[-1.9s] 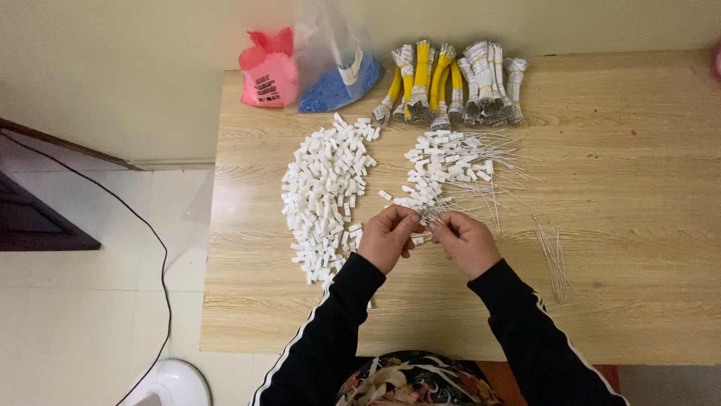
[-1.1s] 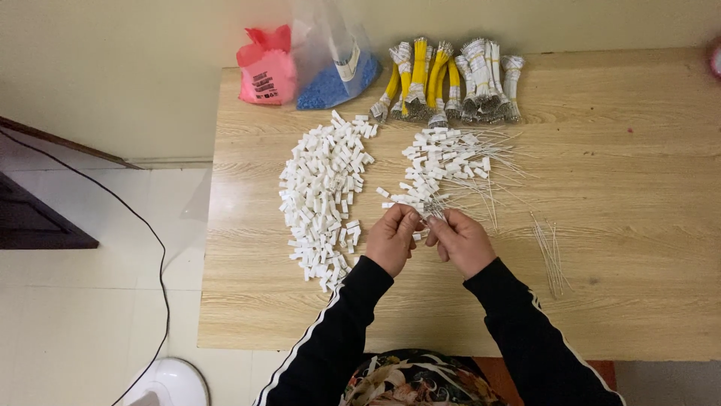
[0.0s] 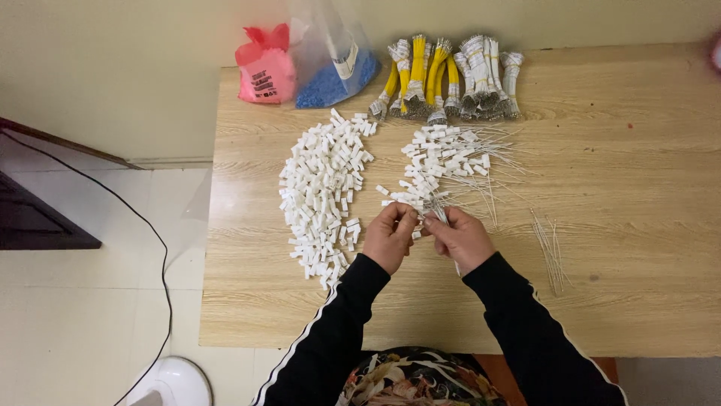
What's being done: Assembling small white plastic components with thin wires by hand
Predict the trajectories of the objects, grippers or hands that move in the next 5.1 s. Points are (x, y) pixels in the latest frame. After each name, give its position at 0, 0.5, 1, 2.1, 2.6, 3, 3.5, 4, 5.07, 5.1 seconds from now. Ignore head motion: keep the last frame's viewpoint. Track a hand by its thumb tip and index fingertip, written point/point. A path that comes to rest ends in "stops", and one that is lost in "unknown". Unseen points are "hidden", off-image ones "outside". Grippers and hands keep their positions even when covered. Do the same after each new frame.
left hand: (412, 214)/(415, 218) (410, 214)/(415, 216) (410, 216)/(414, 217) (406, 218)/(412, 207) (408, 218)/(415, 210) (406, 219)/(409, 213) (408, 217)/(411, 214) (412, 217)/(413, 216) (368, 265)/(352, 260) (367, 263)/(350, 258)
right hand: (425, 221)/(427, 221) (426, 216)/(432, 227) (421, 220)/(429, 227) (428, 222)/(435, 218) (431, 223)/(433, 216) (423, 219)/(428, 213) (431, 224)/(434, 216) (432, 226)/(434, 222) (451, 217)/(451, 227) (448, 218)/(448, 228)

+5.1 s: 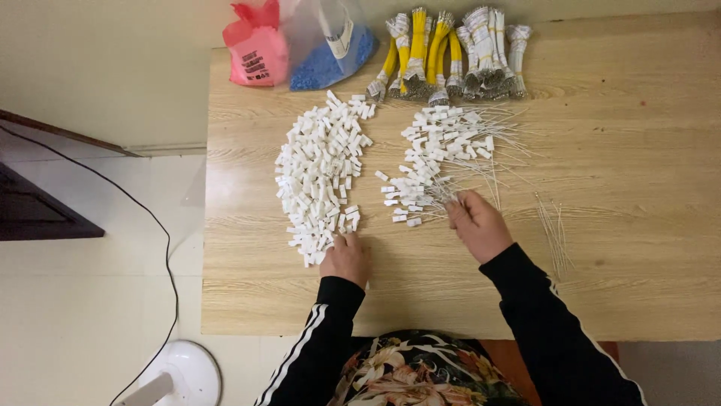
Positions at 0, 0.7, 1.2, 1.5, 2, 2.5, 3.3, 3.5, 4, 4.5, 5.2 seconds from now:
bunch of thin white wires: (449, 195) (435, 208) (440, 201) (440, 210) (443, 207) (437, 211) (437, 213) (440, 211) (437, 217) (453, 218) (449, 218)
small white plastic connector: hidden hidden hidden hidden (406, 209) (407, 213) (407, 217) (411, 214) (412, 218) (408, 217) (418, 220)
left hand: (367, 250)/(350, 246) (415, 219)/(414, 208) (411, 212)/(414, 214) (412, 211)/(415, 212) (409, 218)/(409, 198) (412, 221)/(412, 203) (410, 224)/(410, 206) (407, 218)/(411, 204) (404, 218)/(406, 201) (401, 217)/(406, 197) (409, 220)/(412, 197)
right hand: (451, 205)/(451, 215) (433, 214)/(433, 231) (439, 209)/(434, 222) (428, 218)/(433, 224) (431, 214)/(436, 207) (426, 219)/(430, 213) (427, 222)/(430, 217) (428, 222)/(433, 215) (427, 226)/(432, 219) (439, 230)/(440, 220) (435, 227)/(440, 221)

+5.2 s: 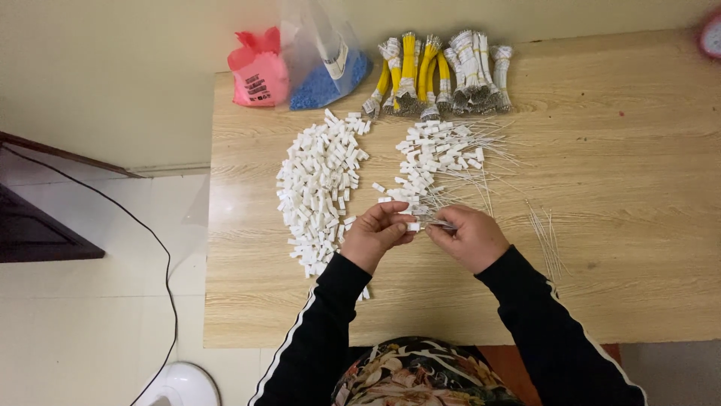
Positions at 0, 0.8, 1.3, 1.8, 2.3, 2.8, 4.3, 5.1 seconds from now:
bunch of thin white wires: (442, 223) (433, 221) (466, 203) (435, 204) (431, 216) (437, 219) (444, 216) (437, 215)
small white plastic connector: (412, 227) (413, 227) (398, 203) hidden hidden hidden hidden hidden
left hand: (404, 227)/(405, 205) (404, 226)/(403, 208) (411, 206)/(408, 189) (420, 209)/(422, 209) (417, 219)/(417, 219) (415, 222)/(419, 225) (404, 215)/(401, 205) (409, 219)/(405, 212)
right hand: (429, 232)/(433, 227) (424, 228)/(430, 224) (462, 200)/(457, 213) (432, 211)/(432, 226) (427, 221)/(432, 229) (427, 227)/(438, 231) (429, 223)/(438, 216) (429, 225)/(434, 218)

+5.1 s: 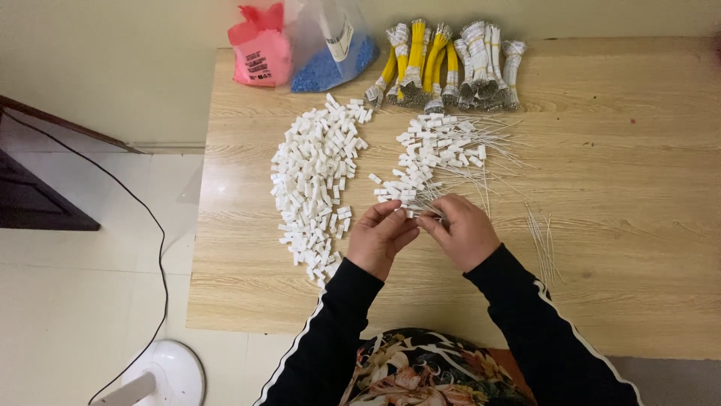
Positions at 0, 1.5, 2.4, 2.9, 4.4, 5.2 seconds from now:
bunch of thin white wires: (431, 210) (448, 200) (433, 209) (443, 212) (442, 211) (509, 176)
small white plastic connector: hidden hidden hidden hidden (414, 207) (384, 201)
left hand: (402, 213)/(399, 205) (346, 217)/(345, 211) (414, 214)/(416, 211) (408, 211)/(413, 206) (404, 196)/(402, 208) (408, 203)/(391, 192)
right hand: (422, 219)/(427, 213) (449, 203)/(446, 210) (432, 217)/(429, 223) (427, 215)/(430, 210) (431, 215)/(434, 210) (507, 178)/(500, 180)

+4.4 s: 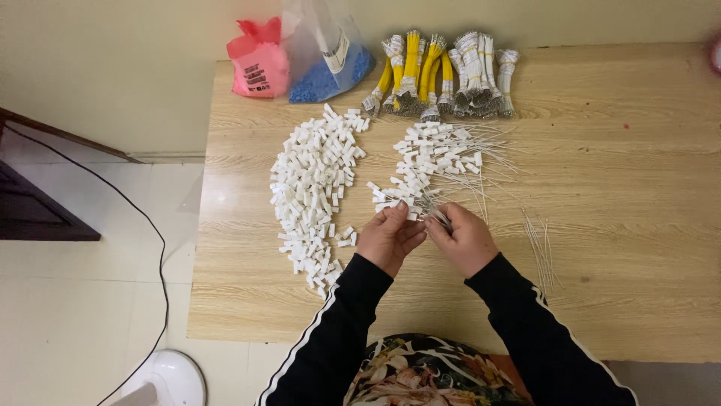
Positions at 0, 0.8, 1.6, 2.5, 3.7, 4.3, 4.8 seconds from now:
bunch of thin white wires: (440, 219) (506, 183) (444, 226) (429, 224) (426, 219) (442, 208) (430, 201)
small white plastic connector: (412, 215) (383, 209) hidden hidden hidden hidden hidden
left hand: (403, 204)/(401, 216) (407, 211)/(390, 200) (371, 242)/(366, 234) (396, 207)/(395, 215) (399, 201)/(394, 218) (401, 202)/(393, 218) (411, 202)/(412, 200)
right hand: (429, 223)/(432, 218) (504, 185)/(497, 187) (428, 229)/(428, 225) (417, 227)/(421, 221) (418, 224)/(421, 220) (439, 206)/(439, 211) (430, 210)/(430, 219)

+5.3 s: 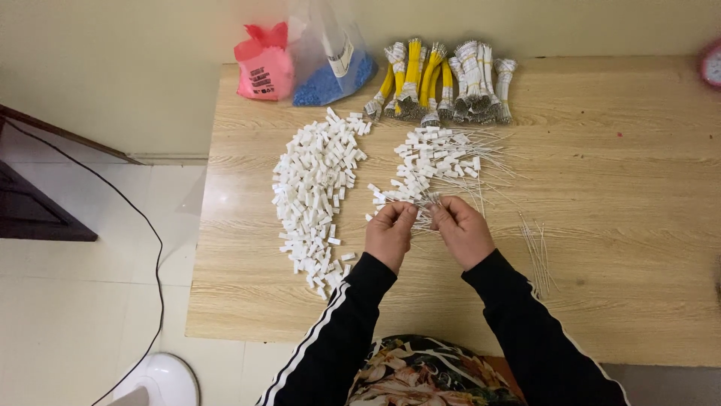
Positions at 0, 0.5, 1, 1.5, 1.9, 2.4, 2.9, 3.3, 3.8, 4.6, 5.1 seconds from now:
bunch of thin white wires: (435, 203) (440, 213) (441, 216) (426, 212) (428, 215) (433, 219) (430, 219) (427, 217) (432, 210) (430, 216) (425, 217)
small white plastic connector: hidden (399, 223) (404, 214) (408, 209) (402, 216) (405, 214) (406, 216) (403, 215) (416, 215) hidden hidden
left hand: (412, 209)/(415, 210) (400, 226)/(393, 208) (402, 217)/(404, 203) (402, 214)/(413, 203) (391, 209)/(396, 192) (394, 210)/(393, 206) (400, 220)/(402, 206) (399, 217)/(400, 202) (412, 217)/(410, 206) (349, 263)/(348, 253) (406, 223)/(408, 214)
right hand: (434, 205)/(430, 216) (430, 215)/(429, 217) (429, 216)/(428, 218) (412, 214)/(408, 216) (418, 218)/(416, 220) (420, 221)/(424, 219) (423, 220)/(426, 217) (421, 221)/(424, 218) (429, 219)/(430, 218) (430, 223)/(429, 222) (423, 224)/(423, 226)

